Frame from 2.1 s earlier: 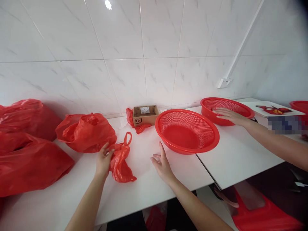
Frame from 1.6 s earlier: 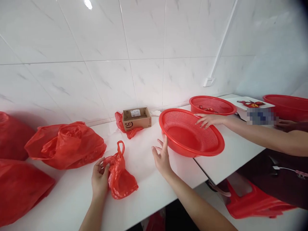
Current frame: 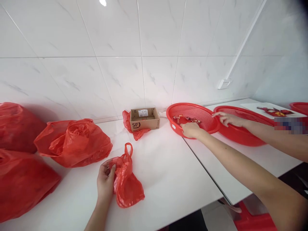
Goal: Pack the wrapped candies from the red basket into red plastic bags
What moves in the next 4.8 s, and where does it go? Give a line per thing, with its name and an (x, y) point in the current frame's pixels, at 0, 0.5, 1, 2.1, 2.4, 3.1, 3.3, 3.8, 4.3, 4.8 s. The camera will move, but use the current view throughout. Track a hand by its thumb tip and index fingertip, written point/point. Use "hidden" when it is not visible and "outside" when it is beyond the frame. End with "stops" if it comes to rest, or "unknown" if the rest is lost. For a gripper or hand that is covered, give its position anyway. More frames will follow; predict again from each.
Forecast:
small red plastic bag: (127, 182) (131, 183) (128, 204) (141, 195) (159, 180) (134, 192) (135, 202) (145, 195) (136, 205) (148, 194)
red plastic basket: (193, 120) (202, 140) stops
left hand: (116, 164)/(113, 160) (116, 166)/(115, 161) (115, 190)/(111, 186) (139, 202)/(138, 192) (92, 206)/(99, 202) (90, 205)/(92, 204) (93, 216)/(86, 203) (126, 205)/(130, 197) (96, 211)/(99, 208) (119, 215)/(121, 193)
right hand: (183, 131)/(183, 129) (169, 150)/(166, 143) (133, 212)/(133, 192) (137, 203)/(144, 197) (169, 168)/(167, 169) (169, 160)/(172, 158) (168, 161)/(169, 159) (178, 169)/(172, 163) (173, 193)/(161, 184) (179, 180)/(165, 165)

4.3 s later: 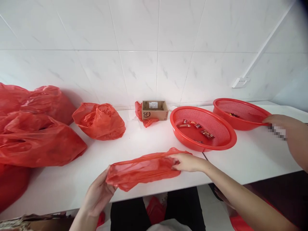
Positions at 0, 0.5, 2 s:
small red plastic bag: (144, 170) (154, 164) (144, 174)
left hand: (117, 167)/(118, 166) (133, 172)/(133, 160) (118, 166)/(116, 157)
right hand: (174, 168)/(164, 161) (181, 153)/(170, 144) unknown

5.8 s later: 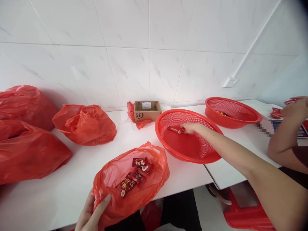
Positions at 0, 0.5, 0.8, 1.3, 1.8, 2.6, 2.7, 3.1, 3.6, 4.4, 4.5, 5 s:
small red plastic bag: (131, 182) (132, 182) (131, 182) (130, 183) (130, 183) (124, 186) (124, 186) (125, 187) (107, 177) (114, 171) (115, 172) (126, 158)
long wrapped candy: (175, 130) (175, 130) (175, 130) (175, 130) (174, 133) (133, 166) (132, 166) hidden hidden hidden hidden hidden
dark red candy packet: (126, 185) (125, 186) (124, 187) (125, 186) (122, 190) (120, 193) (119, 192) (117, 195) hidden hidden hidden hidden
small red wrapped candy: hidden (164, 135) (156, 140) (136, 149) hidden hidden hidden hidden hidden hidden hidden hidden
left hand: (109, 193)/(105, 179) (110, 191)/(104, 176) (107, 194)/(102, 178) (106, 187)/(103, 175) (98, 196)/(99, 183) (89, 201)/(95, 191) (90, 201)/(96, 190) (83, 207)/(90, 197) (37, 133)/(44, 139) (116, 118)/(114, 135) (114, 121)/(114, 139) (115, 131)/(123, 126)
right hand: (184, 133)/(183, 131) (170, 128)/(168, 128) unknown

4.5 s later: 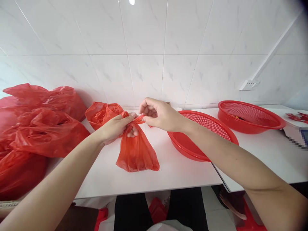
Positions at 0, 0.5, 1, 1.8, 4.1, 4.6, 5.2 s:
small red plastic bag: (137, 151) (143, 144) (148, 141) (144, 145) hidden hidden hidden
left hand: (137, 113)/(135, 127) (136, 121)/(142, 118) (136, 148)/(140, 158) (143, 127)/(147, 129) unknown
right hand: (144, 120)/(141, 117) (140, 125)/(132, 124) (154, 117)/(158, 121) (149, 120)/(151, 120) (149, 169)/(150, 174) (149, 168)/(149, 174) (151, 167)/(150, 174)

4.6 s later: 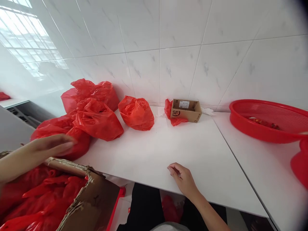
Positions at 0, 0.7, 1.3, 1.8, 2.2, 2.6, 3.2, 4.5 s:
small red plastic bag: hidden (121, 57) (182, 153) (170, 164) (182, 182) (172, 172) (178, 166) (182, 167)
red and gold wrapped candy: hidden (240, 127) (240, 127) (240, 127) (240, 127) (240, 127) (240, 127) (223, 141)
left hand: (89, 133)/(89, 132) (108, 60)/(110, 63) (170, 147)/(169, 158) (163, 157)/(163, 151) (157, 158)/(155, 148) (160, 149)/(159, 155) (146, 150)/(147, 141) (160, 146)/(157, 132)
right hand: (170, 168)/(169, 173) (171, 167)/(170, 174) (193, 150)/(191, 149) (199, 160)/(198, 153) (203, 159)/(195, 151) (205, 157)/(201, 154) (198, 180)/(186, 164) (227, 151)/(218, 143)

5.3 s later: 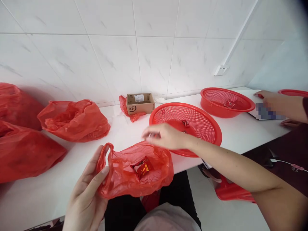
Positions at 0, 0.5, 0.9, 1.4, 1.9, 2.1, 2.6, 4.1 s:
small red plastic bag: (137, 170) (138, 169) (137, 169) (135, 169) (132, 173) (132, 173) (129, 175) (121, 180)
red and gold wrapped candy: (142, 169) (142, 169) (142, 169) (140, 170) (133, 174) (135, 173) (132, 178) (134, 175)
red and white wrapped candy: hidden hidden (178, 130) (165, 118) (130, 162) (131, 161) hidden hidden
left hand: (111, 167)/(103, 147) (111, 167)/(104, 149) (109, 167)/(103, 150) (106, 167)/(100, 148) (104, 165)/(98, 147) (104, 165)/(98, 148) (102, 165)/(93, 148) (87, 178)/(78, 159)
right hand: (148, 138)/(142, 138) (168, 133)/(165, 131) (182, 139)/(178, 134) (164, 117)/(164, 114) (136, 165)/(125, 167) (139, 159)/(125, 164) (135, 165)/(119, 171) (183, 127)/(179, 125)

